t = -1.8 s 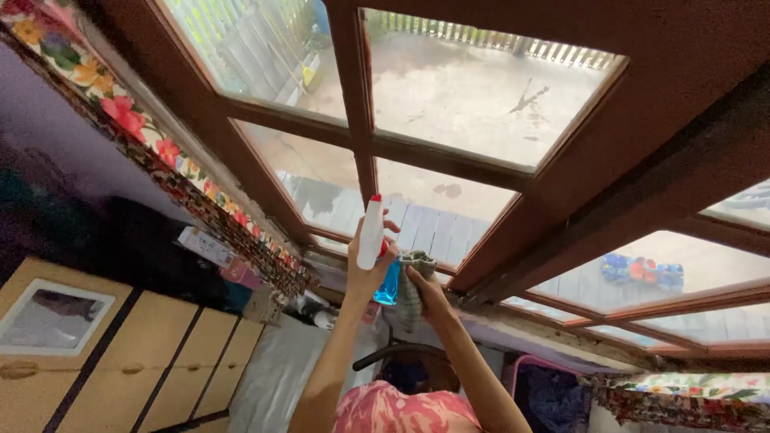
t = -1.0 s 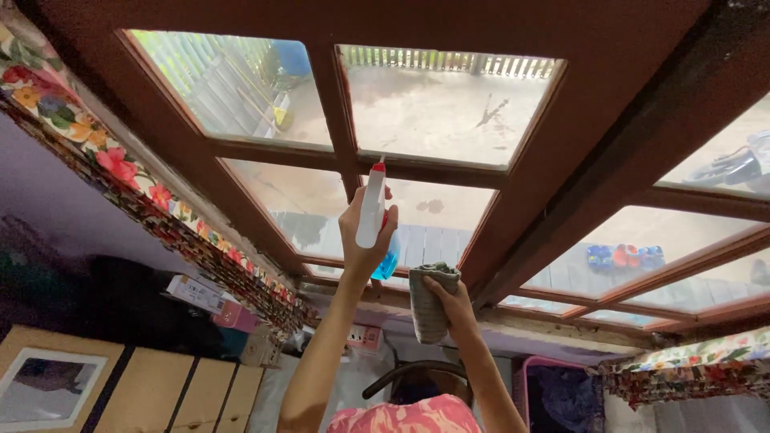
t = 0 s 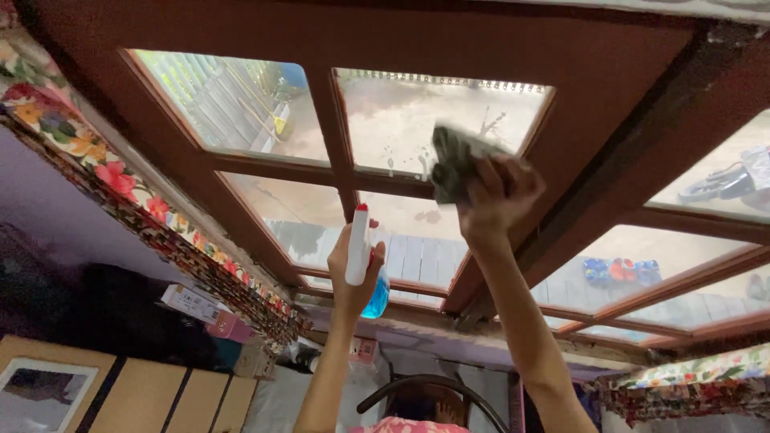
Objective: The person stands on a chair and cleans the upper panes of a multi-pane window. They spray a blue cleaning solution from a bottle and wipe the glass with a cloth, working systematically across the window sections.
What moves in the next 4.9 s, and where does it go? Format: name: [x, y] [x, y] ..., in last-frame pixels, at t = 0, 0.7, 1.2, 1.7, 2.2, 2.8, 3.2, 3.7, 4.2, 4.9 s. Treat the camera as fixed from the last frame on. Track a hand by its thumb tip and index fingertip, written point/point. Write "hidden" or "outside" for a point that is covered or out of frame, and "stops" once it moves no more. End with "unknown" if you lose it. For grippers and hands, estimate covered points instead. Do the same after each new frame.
spray bottle of blue cleaner: [366, 263] [355, 260] [353, 253] [352, 234] [356, 219] [398, 214] [405, 210] [364, 242] [349, 251] [346, 271]
gray-green cloth: [463, 165] [456, 179] [453, 154] [460, 135] [471, 159] [488, 248] [481, 258] [434, 126] [422, 129] [403, 118]
left hand: [380, 244]/[370, 226] [368, 240]/[355, 222] [368, 233]/[355, 213] [370, 214]/[360, 197] [374, 200]/[366, 180] [424, 197]/[415, 178] [433, 195]/[424, 177] [376, 220]/[373, 201] [361, 229]/[350, 209] [354, 247]/[340, 231]
right hand: [466, 170]/[477, 164] [432, 186]/[425, 178] [457, 180]/[452, 160] [467, 139]/[489, 135] [467, 189]/[472, 161] [499, 262]/[495, 235] [493, 275]/[492, 247] [405, 147]/[405, 132] [417, 124]/[413, 117] [402, 117]/[390, 115]

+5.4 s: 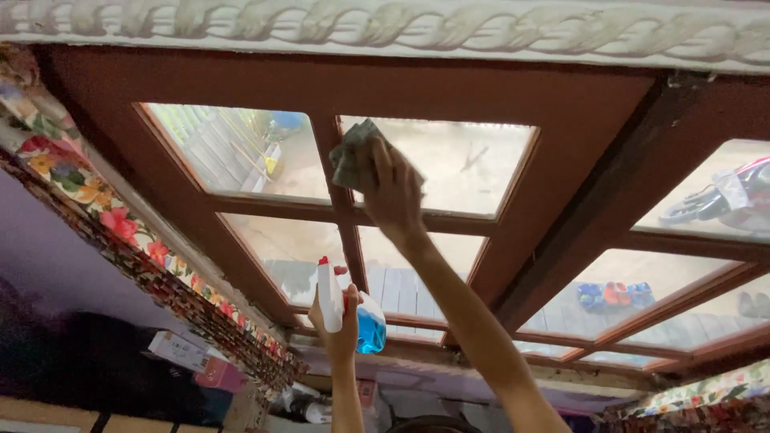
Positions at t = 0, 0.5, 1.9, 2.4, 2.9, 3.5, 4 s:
spray bottle of blue cleaner: [349, 309] [351, 314] [377, 339] [374, 333] [373, 330] [380, 329] [380, 331]
gray-green cloth: [366, 159] [377, 174] [395, 204] [432, 186] [478, 170] [473, 200] [478, 207]
left hand: [352, 286]/[345, 276] [354, 293]/[346, 280] [384, 319]/[375, 300] [382, 313]/[375, 298] [378, 310]/[372, 294] [387, 309]/[380, 293] [388, 310]/[382, 295]
right hand: [377, 163]/[366, 150] [377, 175]/[367, 160] [399, 201]/[388, 188] [427, 171]/[422, 200] [479, 170]/[461, 167] [488, 190]/[486, 190] [490, 197]/[485, 194]

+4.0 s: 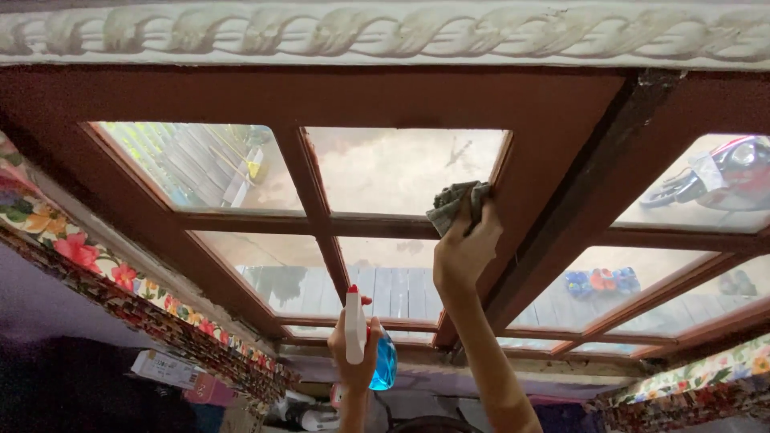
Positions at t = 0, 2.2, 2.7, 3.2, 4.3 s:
spray bottle of blue cleaner: [367, 339] [359, 353] [358, 349] [353, 361] [330, 357]
gray-green cloth: [458, 208] [420, 189] [457, 197] [371, 190] [365, 198]
left hand: [374, 317]/[367, 302] [365, 331]/[356, 311] [363, 327]/[354, 311] [353, 339]/[345, 331] [332, 334]/[323, 317]
right hand: [470, 198]/[465, 194] [437, 185]/[412, 182] [437, 201]/[449, 187] [384, 191]/[378, 184] [349, 184]/[344, 185]

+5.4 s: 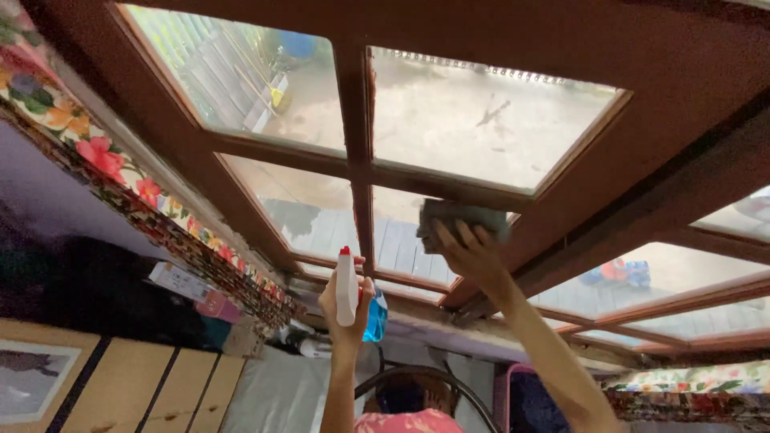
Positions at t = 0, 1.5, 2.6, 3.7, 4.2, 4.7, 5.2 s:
spray bottle of blue cleaner: [359, 298] [344, 334] [392, 308] [381, 321] [367, 322] [357, 334] [358, 331]
gray-green cloth: [460, 226] [402, 246] [460, 298] [448, 232] [428, 252] [408, 275] [406, 245]
left hand: [370, 280]/[364, 262] [355, 312]/[348, 297] [403, 297]/[404, 279] [391, 310]/[392, 293] [377, 311]/[377, 295] [364, 326]/[364, 308] [365, 319]/[364, 303]
right hand: [441, 243]/[441, 233] [394, 248]/[386, 240] [450, 302]/[446, 293] [436, 238]/[436, 233] [425, 259]/[422, 249] [408, 284]/[399, 275] [399, 250]/[399, 238]

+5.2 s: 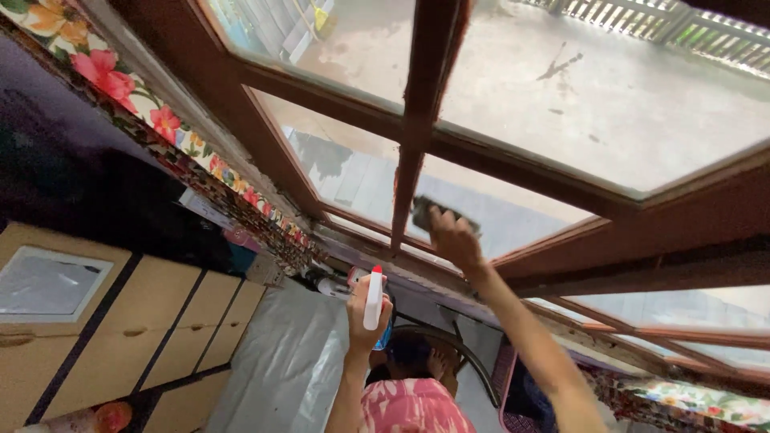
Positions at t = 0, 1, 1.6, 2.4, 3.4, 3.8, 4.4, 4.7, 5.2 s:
spray bottle of blue cleaner: [377, 308] [376, 306] [373, 303] [385, 306] [393, 315] [398, 312] [398, 285] [395, 284] [375, 286]
gray-green cloth: [442, 219] [457, 202] [450, 199] [515, 210] [480, 245] [479, 231] [452, 261] [473, 246] [464, 240]
left hand: [386, 296]/[387, 280] [388, 292]/[386, 277] [382, 288]/[383, 274] [395, 295]/[397, 278] [407, 305]/[405, 286] [410, 300]/[409, 283] [406, 274]/[409, 261] [403, 272]/[406, 257] [387, 270]/[386, 249]
right hand: [433, 223]/[435, 210] [438, 210]/[443, 200] [442, 200]/[437, 186] [502, 218]/[498, 212] [476, 252]/[473, 243] [472, 241]/[473, 235] [454, 267]/[445, 258] [465, 254]/[463, 236] [449, 241]/[453, 230]

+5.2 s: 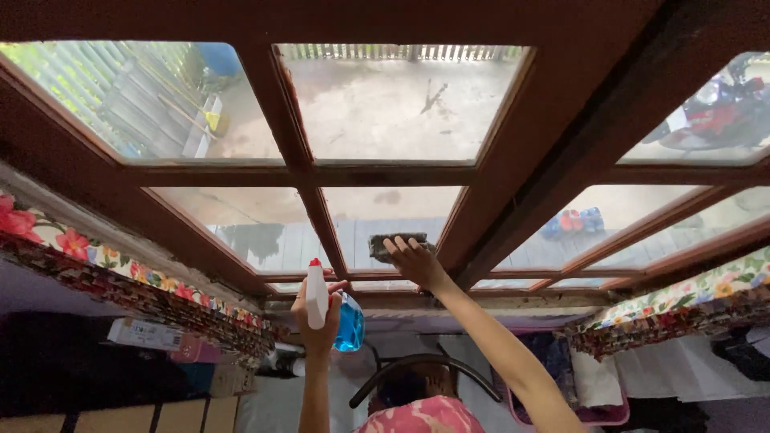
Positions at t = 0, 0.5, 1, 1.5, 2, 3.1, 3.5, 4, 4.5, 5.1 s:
spray bottle of blue cleaner: [332, 308] [334, 318] [325, 312] [323, 307] [367, 297] [569, 270] [566, 268] [544, 275] [533, 274] [516, 266]
gray-green cloth: [398, 247] [398, 236] [379, 213] [372, 211] [446, 260] [619, 316] [605, 307] [555, 223] [588, 224] [667, 212]
left hand: [337, 289]/[331, 274] [344, 301]/[340, 278] [332, 298]/[326, 280] [332, 294]/[324, 273] [376, 284]/[380, 266] [587, 269]/[598, 244] [584, 269]/[591, 247] [552, 267]/[562, 246] [545, 261]/[543, 243] [527, 256]/[532, 236]
right hand: [387, 253]/[386, 242] [390, 241]/[389, 228] [365, 226]/[367, 214] [360, 222]/[362, 213] [454, 265]/[450, 248] [612, 307]/[638, 302] [598, 301]/[621, 292] [577, 224]/[598, 215] [593, 216]/[592, 218] [648, 219]/[687, 213]

